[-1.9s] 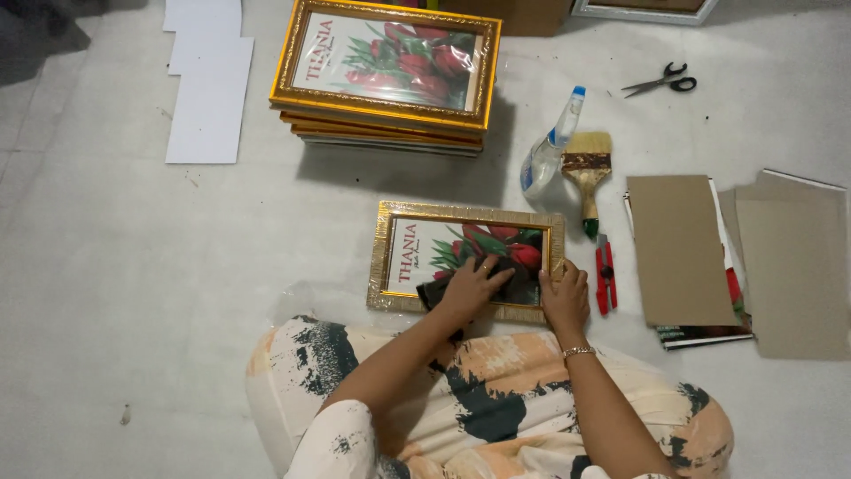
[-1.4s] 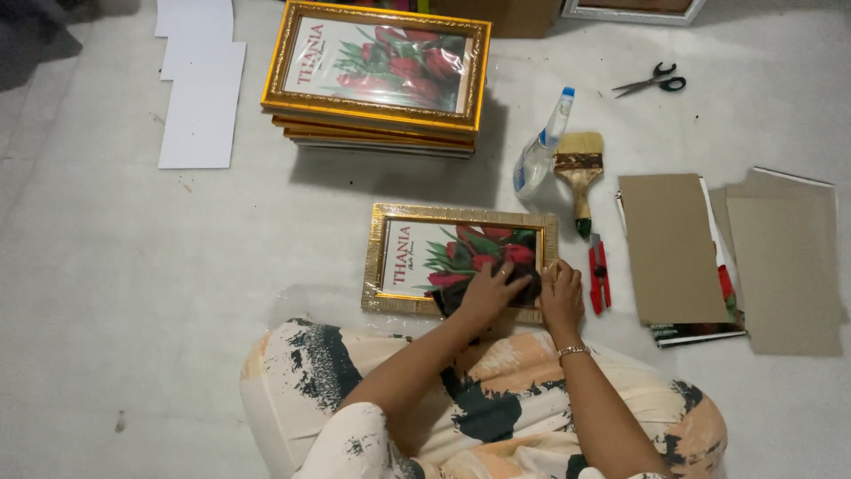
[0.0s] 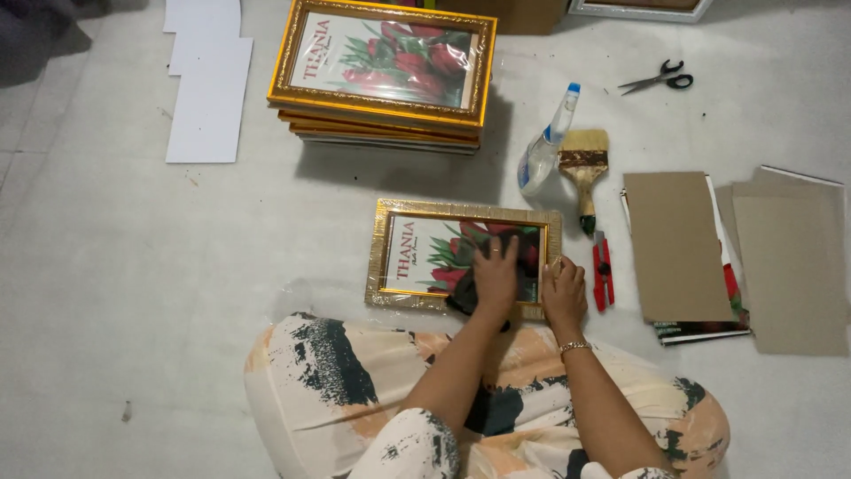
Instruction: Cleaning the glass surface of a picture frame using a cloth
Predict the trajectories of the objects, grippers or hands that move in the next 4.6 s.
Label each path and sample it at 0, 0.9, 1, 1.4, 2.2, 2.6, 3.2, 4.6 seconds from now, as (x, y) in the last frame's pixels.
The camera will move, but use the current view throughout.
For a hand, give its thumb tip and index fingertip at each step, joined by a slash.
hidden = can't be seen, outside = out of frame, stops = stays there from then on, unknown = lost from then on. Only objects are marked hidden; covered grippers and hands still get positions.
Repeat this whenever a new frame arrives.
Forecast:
black and yellow cloth: (485, 275) (489, 289) (497, 288) (393, 279) (502, 269) (499, 230) (382, 237) (508, 241)
left hand: (505, 261)/(517, 239) (518, 280)/(534, 264) (534, 284)/(551, 268) (410, 274)/(422, 258) (532, 272)/(546, 262) (518, 221)/(533, 211) (400, 225)/(395, 200) (534, 240)/(552, 227)

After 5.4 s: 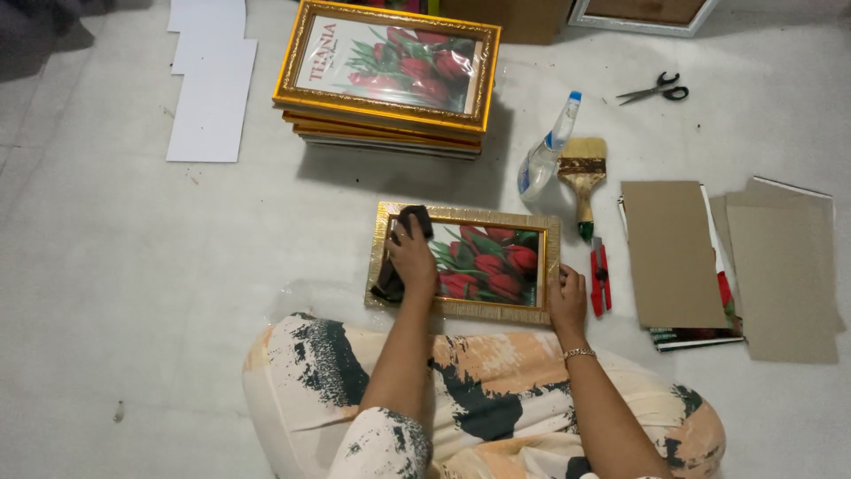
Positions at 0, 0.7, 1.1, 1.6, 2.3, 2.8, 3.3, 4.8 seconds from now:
black and yellow cloth: (403, 251) (427, 270) (460, 280) (426, 286) (500, 289) (417, 263) (442, 261) (428, 242)
left hand: (420, 238)/(412, 216) (444, 259)/(455, 237) (485, 272)/(492, 253) (455, 298)/(463, 274) (520, 292)/(539, 281) (433, 255)/(437, 235) (459, 246)/(466, 229) (435, 225)/(423, 203)

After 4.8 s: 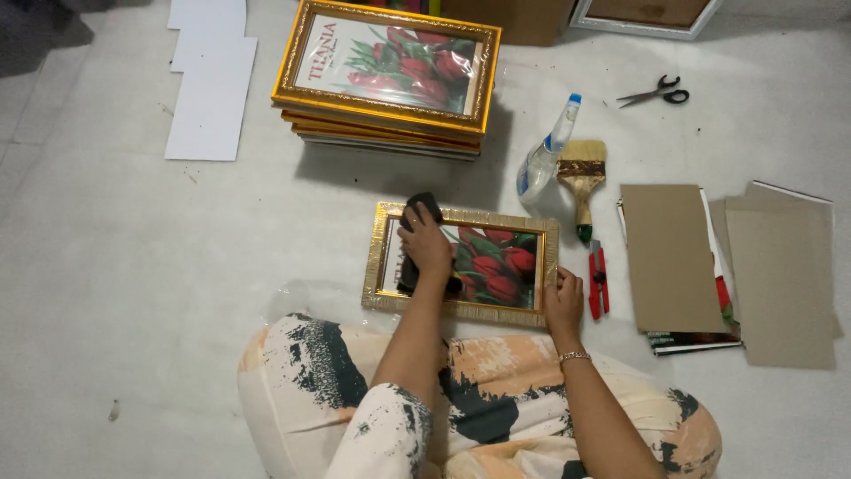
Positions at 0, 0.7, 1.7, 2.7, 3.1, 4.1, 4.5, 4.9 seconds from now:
black and yellow cloth: (424, 243) (374, 248) (373, 269) (428, 293) (447, 242) (519, 297) (420, 283) (357, 274)
left hand: (432, 226)/(419, 204) (385, 236)/(386, 209) (391, 266)/(399, 236) (460, 292)/(479, 274) (468, 226)/(473, 202) (546, 291)/(555, 266) (437, 277)/(454, 258) (354, 276)/(359, 245)
right hand: (547, 285)/(555, 268) (547, 285)/(557, 268) (545, 283)/(558, 269) (547, 284)/(559, 268) (550, 285)/(560, 268) (565, 281)/(563, 271) stops

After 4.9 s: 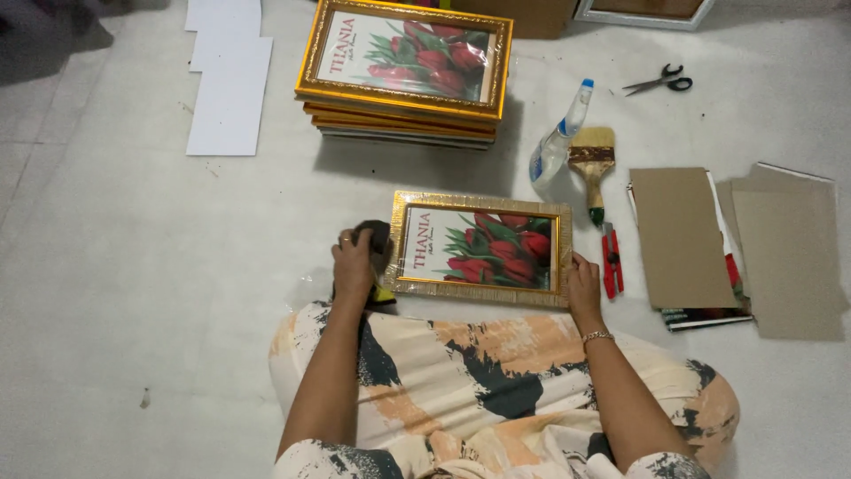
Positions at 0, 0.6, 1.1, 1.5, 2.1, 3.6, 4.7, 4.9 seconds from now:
black and yellow cloth: (368, 261) (325, 256) (325, 256) (325, 256) (322, 257) (417, 203) (521, 224) (549, 227)
left hand: (366, 262)/(371, 231) (413, 258)/(393, 229) (386, 229)/(383, 221) (380, 228)/(390, 228) (401, 239)/(398, 230) (396, 236)/(394, 222) (389, 233)/(391, 220) (386, 233)/(390, 221)
right hand: (569, 266)/(570, 251) (550, 256)/(559, 258) (581, 246)/(579, 249) (410, 223)/(409, 211) (314, 262)/(325, 258) (407, 208)/(393, 176) (515, 218)/(513, 192) (538, 219)/(554, 198)

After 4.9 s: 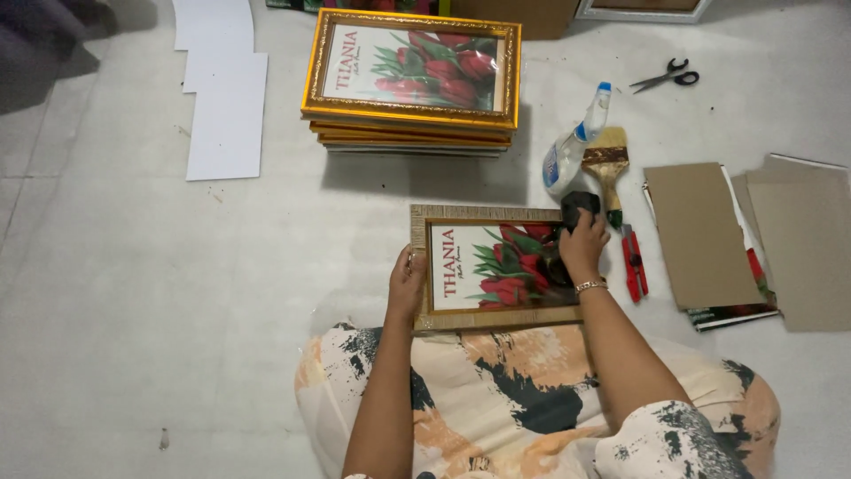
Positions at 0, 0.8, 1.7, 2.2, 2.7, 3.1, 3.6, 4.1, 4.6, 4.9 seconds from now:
beige-gold picture frame with tulip print: (503, 267) (501, 263) (487, 245) (487, 244) (486, 244) (488, 243) stops
black and yellow cloth: (576, 237) (549, 242) (423, 291) (414, 243) (423, 215) (439, 297) (501, 289) (551, 290) (566, 236) (565, 247)
left hand: (420, 257)/(420, 243) (419, 256)/(423, 239) (350, 265)/(403, 242) (352, 261)/(404, 229) (356, 252)/(402, 219) (353, 250)/(399, 220) (380, 235)/(401, 221) (410, 241)/(401, 222) (413, 250)/(397, 230) (411, 247)/(397, 229)
right hand: (566, 229)/(581, 208) (544, 239)/(544, 207) (429, 310)/(401, 282) (413, 258)/(393, 228) (415, 219)/(399, 189) (455, 316)/(423, 296) (490, 305)/(479, 283) (558, 299)/(548, 277) (567, 226)/(571, 205) (566, 246)/(571, 223)

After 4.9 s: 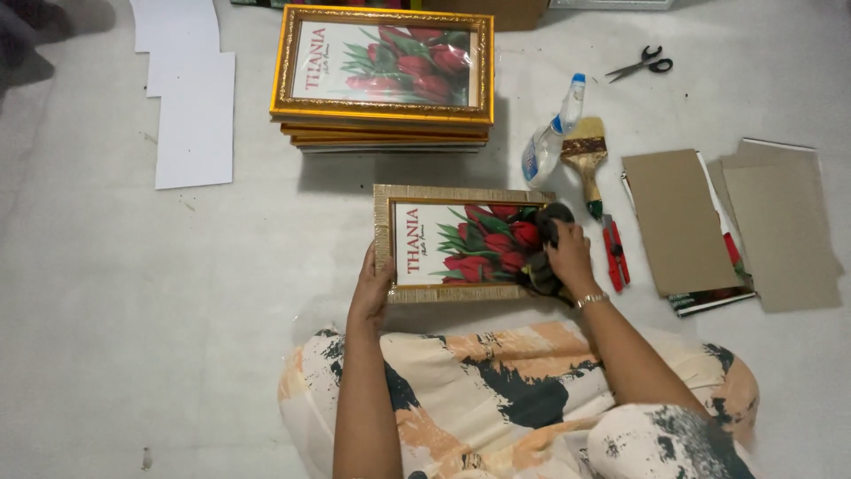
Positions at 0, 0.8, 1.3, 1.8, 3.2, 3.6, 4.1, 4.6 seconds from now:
black and yellow cloth: (548, 247) (550, 269) (471, 293) (454, 285) (416, 277) (443, 220) (540, 226) (414, 223)
left hand: (392, 257)/(378, 238) (391, 250)/(379, 235) (356, 248)/(381, 231) (348, 250)/(383, 230) (369, 264)/(389, 254) (407, 272)/(387, 247) stops
right hand: (549, 246)/(553, 223) (553, 270)/(552, 244) (468, 324)/(447, 290) (461, 304)/(439, 271) (409, 291)/(387, 263) (432, 217)/(424, 186) (535, 213)/(546, 194) (409, 231)/(388, 194)

